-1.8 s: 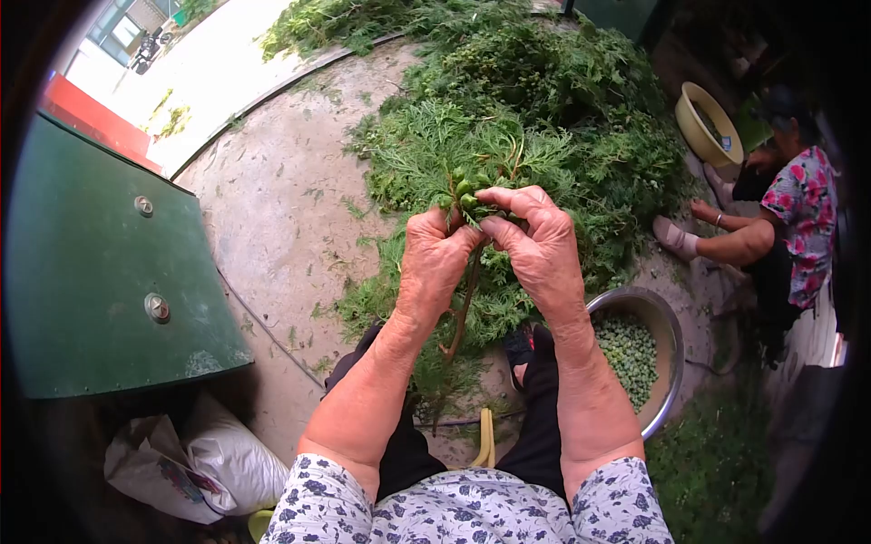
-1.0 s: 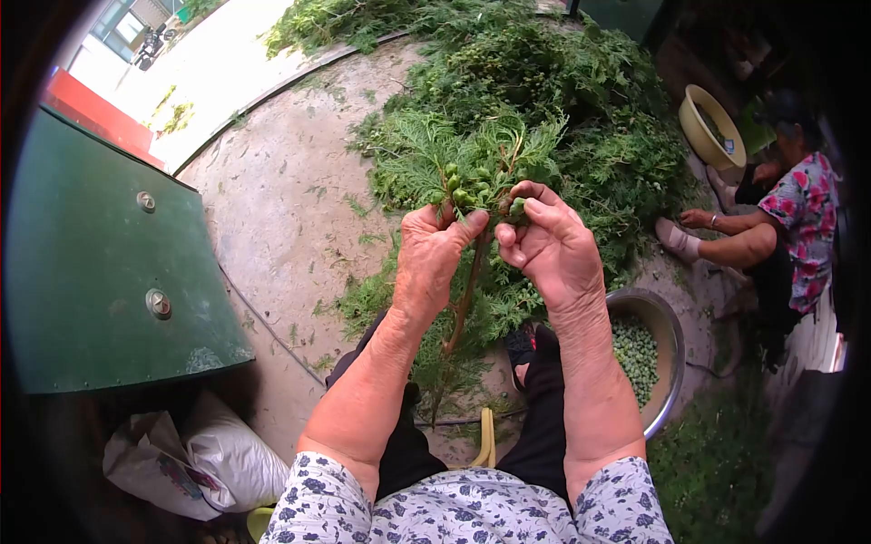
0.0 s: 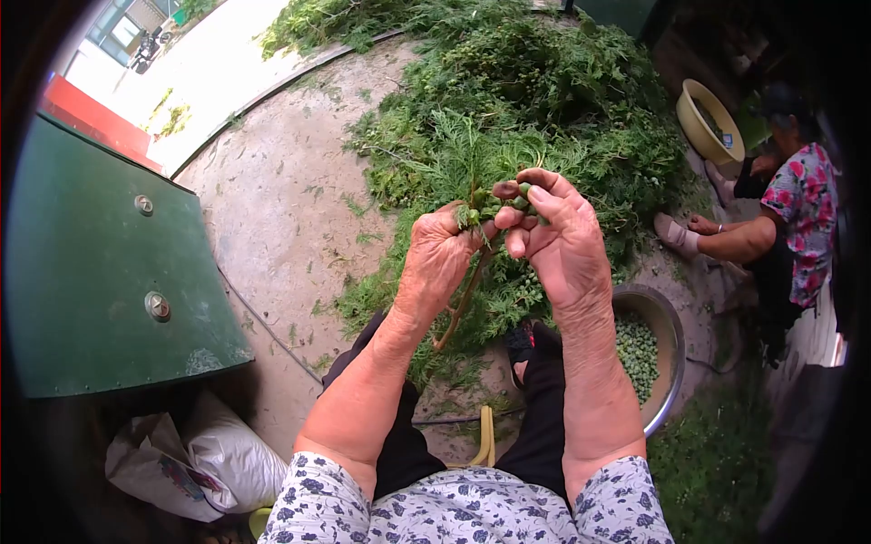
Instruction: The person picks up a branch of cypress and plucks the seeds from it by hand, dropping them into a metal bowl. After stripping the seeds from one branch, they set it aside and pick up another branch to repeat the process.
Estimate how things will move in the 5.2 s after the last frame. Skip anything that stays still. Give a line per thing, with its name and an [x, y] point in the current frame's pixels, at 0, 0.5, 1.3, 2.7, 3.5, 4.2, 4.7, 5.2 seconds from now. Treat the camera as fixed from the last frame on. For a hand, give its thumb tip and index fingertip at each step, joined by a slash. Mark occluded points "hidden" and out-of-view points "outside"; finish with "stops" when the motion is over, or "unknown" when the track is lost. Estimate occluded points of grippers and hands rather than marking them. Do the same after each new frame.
leafy cypress branch: [482, 215] [489, 215] [489, 222] [473, 217] [482, 226] [495, 229] [492, 230] [482, 222]
handful of green cypress seeds: [521, 200] [526, 200] [535, 201] hidden [534, 208] hidden hidden [547, 214]
left hand: [501, 223]/[503, 224] [499, 237]/[495, 228] [504, 235]/[498, 238] [494, 217]/[491, 224] [503, 231]/[504, 223] [509, 250]/[510, 233] [513, 245]/[508, 239] [501, 227]/[499, 237]
right hand: [538, 181]/[524, 176] [492, 217]/[497, 195] [556, 172]/[529, 191] [502, 206]/[500, 198] [544, 177]/[531, 178] [510, 225]/[506, 207] [503, 215]/[505, 205] [552, 175]/[541, 171]

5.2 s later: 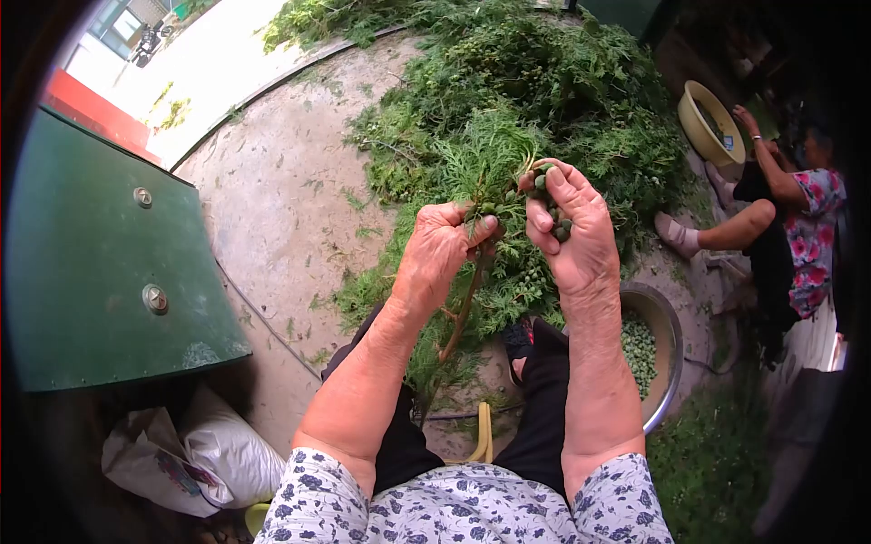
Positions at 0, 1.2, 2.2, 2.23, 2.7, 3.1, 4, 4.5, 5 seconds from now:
leafy cypress branch: [486, 215] [479, 213] [485, 211] [487, 211] [469, 205] [470, 210] [492, 218] [500, 220] [485, 216]
handful of green cypress seeds: [551, 208] [550, 230] [606, 243] [618, 251] hidden hidden hidden hidden hidden
left hand: [505, 220]/[502, 231] [494, 210]/[493, 205] [493, 207]/[491, 200] [492, 206]/[489, 198] [474, 195]/[466, 191] [460, 194]/[461, 196] [489, 212]/[485, 207] [507, 229]/[516, 221] [504, 219]/[504, 207]
right hand: [557, 170]/[545, 165] [540, 188]/[529, 185] [605, 209]/[597, 204] [614, 215]/[606, 210] [638, 363]/[635, 351] [645, 364]/[641, 348] [535, 190]/[532, 226] [548, 191]/[527, 203] [548, 207]/[557, 225]

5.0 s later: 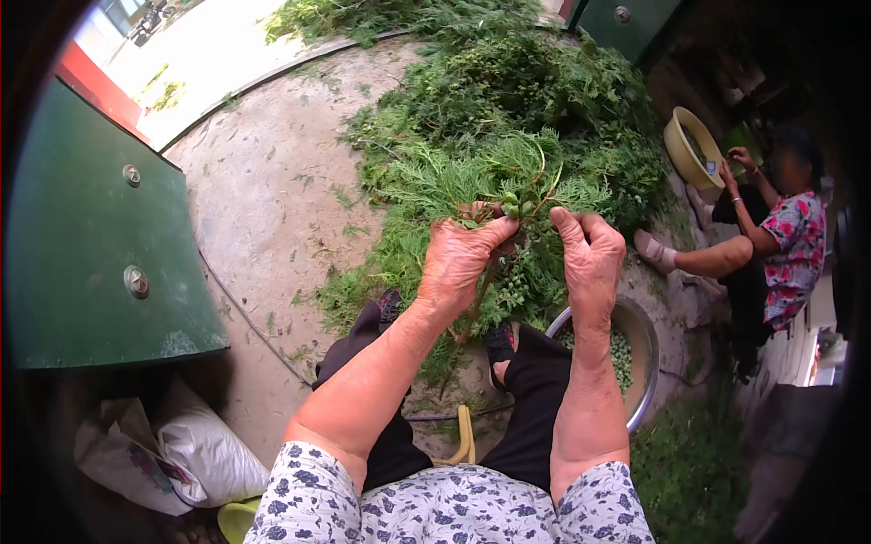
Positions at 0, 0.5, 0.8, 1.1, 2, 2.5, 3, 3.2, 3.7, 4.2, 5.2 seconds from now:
leafy cypress branch: [495, 215] [483, 212] [484, 213] [487, 214] [477, 215] [490, 220] [485, 218] [485, 218] [493, 221] [498, 216] [488, 219]
handful of green cypress seeds: [531, 214] [532, 214] [531, 216] [530, 218] [551, 213] [536, 217] [542, 217] [545, 217] [551, 218] hidden hidden
left hand: [513, 219]/[513, 208] [510, 224]/[505, 211] [511, 218]/[512, 211] [509, 216]/[510, 208] [501, 215]/[498, 207] [522, 229]/[511, 206] [514, 227]/[505, 209] [507, 237]/[502, 226] [519, 238]/[516, 225] [514, 215]/[512, 216] [498, 214]/[496, 217]
right hand: [554, 210]/[558, 229] [511, 218]/[529, 200] [532, 211]/[532, 209] [540, 211]/[529, 211] [556, 205]/[550, 191] [527, 216]/[533, 203] [548, 218]/[548, 215] [512, 228]/[511, 204] [569, 209]/[557, 199] [546, 216]/[544, 209] [556, 215]/[562, 205]

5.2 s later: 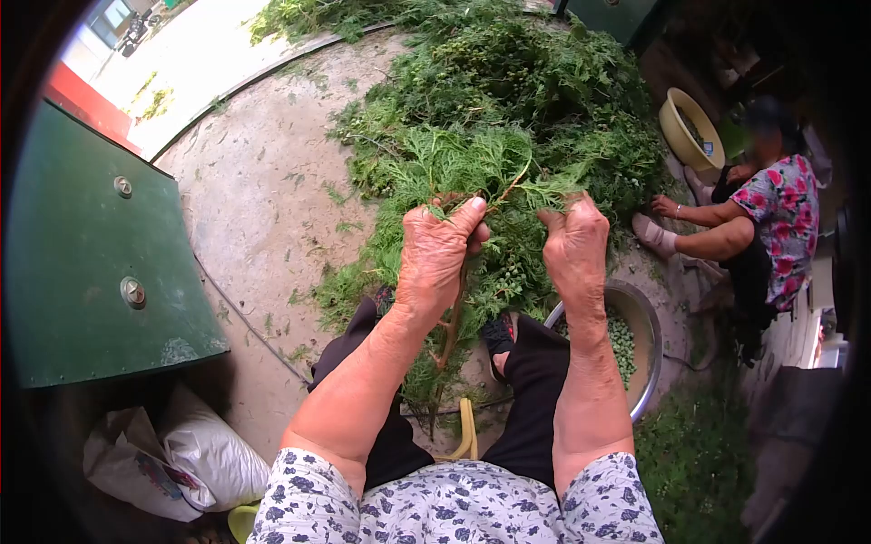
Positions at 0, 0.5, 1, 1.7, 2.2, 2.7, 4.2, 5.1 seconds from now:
leafy cypress branch: [474, 209] [458, 208] [479, 212] [467, 205] [472, 206] [469, 207] [452, 313] [347, 474]
left hand: [484, 204]/[482, 206] [465, 187]/[464, 191] [516, 221]/[511, 215] [470, 189]/[469, 192] [485, 193]/[477, 192] [496, 205]/[487, 200] [360, 276]/[392, 322] [292, 484]/[320, 419]
right hand: [546, 202]/[552, 191] [566, 192]/[544, 186] [518, 202]/[516, 196] [563, 191]/[541, 184] [512, 211]/[505, 203] [507, 213]/[504, 203] [645, 335]/[640, 323] [354, 499]/[339, 489]

